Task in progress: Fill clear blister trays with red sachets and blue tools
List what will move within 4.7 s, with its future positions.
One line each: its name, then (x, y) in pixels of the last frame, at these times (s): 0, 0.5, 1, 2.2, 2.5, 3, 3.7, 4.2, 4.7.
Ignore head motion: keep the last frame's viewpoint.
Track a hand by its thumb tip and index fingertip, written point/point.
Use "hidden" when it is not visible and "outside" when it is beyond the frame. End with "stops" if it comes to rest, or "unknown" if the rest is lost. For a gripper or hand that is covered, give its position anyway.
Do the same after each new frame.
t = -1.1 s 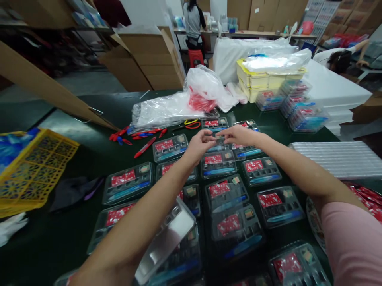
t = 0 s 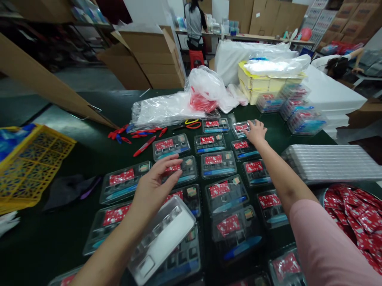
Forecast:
clear blister lid: (227, 195) (227, 195) (227, 199) (225, 206) (212, 179) (211, 165) (212, 132) (214, 126) (215, 125)
left hand: (182, 174)/(182, 164) (170, 202)/(170, 191) (172, 215)/(173, 199) (213, 194)/(209, 179) (203, 185)/(204, 180) (198, 166)/(193, 161) (188, 160)/(183, 146) (182, 173)/(183, 159) (175, 176)/(177, 162)
right hand: (243, 130)/(248, 123) (229, 143)/(229, 137) (216, 192)/(211, 186) (231, 192)/(228, 186) (225, 169)/(222, 158) (221, 158)/(222, 142) (228, 136)/(227, 129) (224, 130)/(229, 124) (223, 129)/(225, 122)

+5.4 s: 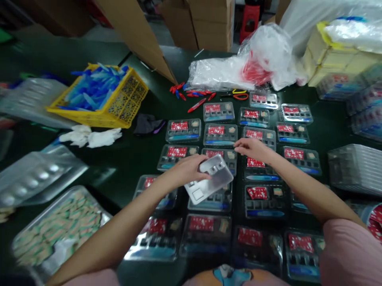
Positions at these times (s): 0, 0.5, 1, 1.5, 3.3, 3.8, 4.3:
stack of clear blister lids: (209, 178) (213, 179) (214, 203) (212, 233) (197, 196) (200, 195) (200, 202)
left hand: (212, 177)/(213, 161) (213, 173)/(210, 167) (216, 202)/(221, 177) (212, 235)/(223, 197) (189, 185)/(197, 183) (194, 182)/(202, 179) (191, 188)/(197, 181)
right hand: (236, 149)/(234, 148) (226, 173)/(226, 156) (215, 206)/(226, 165) (208, 237)/(222, 177) (244, 124)/(243, 117) (249, 146)/(249, 134) (280, 134)/(286, 126)

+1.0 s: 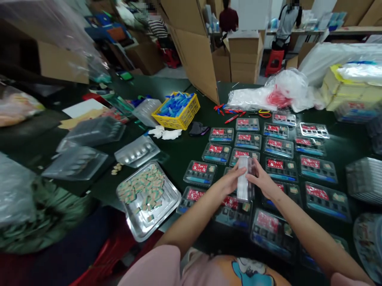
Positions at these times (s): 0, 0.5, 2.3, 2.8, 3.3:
stack of clear blister lids: (244, 177) (243, 194) (232, 171) (234, 172) (235, 177)
left hand: (248, 169)/(249, 161) (247, 182)/(252, 170) (225, 167)/(229, 167) (228, 166)/(233, 167) (226, 168)/(229, 167)
right hand: (246, 176)/(252, 157) (243, 186)/(250, 162) (267, 133)/(266, 128) (270, 150)/(270, 141) (297, 143)/(303, 137)

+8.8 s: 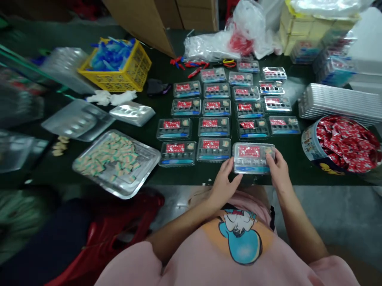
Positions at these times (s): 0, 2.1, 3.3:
stack of filled blister trays: (254, 158) (175, 150) (208, 124)
left hand: (238, 174)/(233, 156) (157, 159)/(156, 151) (197, 123)/(193, 118)
right hand: (263, 154)/(265, 145) (189, 148)/(193, 140) (223, 120)/(227, 113)

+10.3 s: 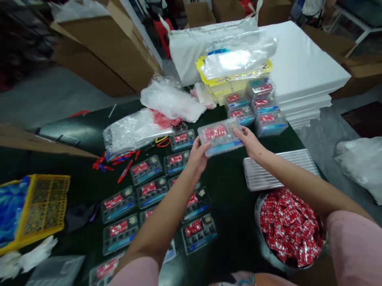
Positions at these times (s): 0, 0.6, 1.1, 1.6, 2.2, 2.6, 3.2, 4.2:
stack of filled blister trays: (220, 137) (236, 94) (239, 94) (240, 93) (236, 95) (236, 96) (237, 94) (232, 97)
left hand: (210, 143)/(206, 135) (228, 95)/(226, 97) unknown

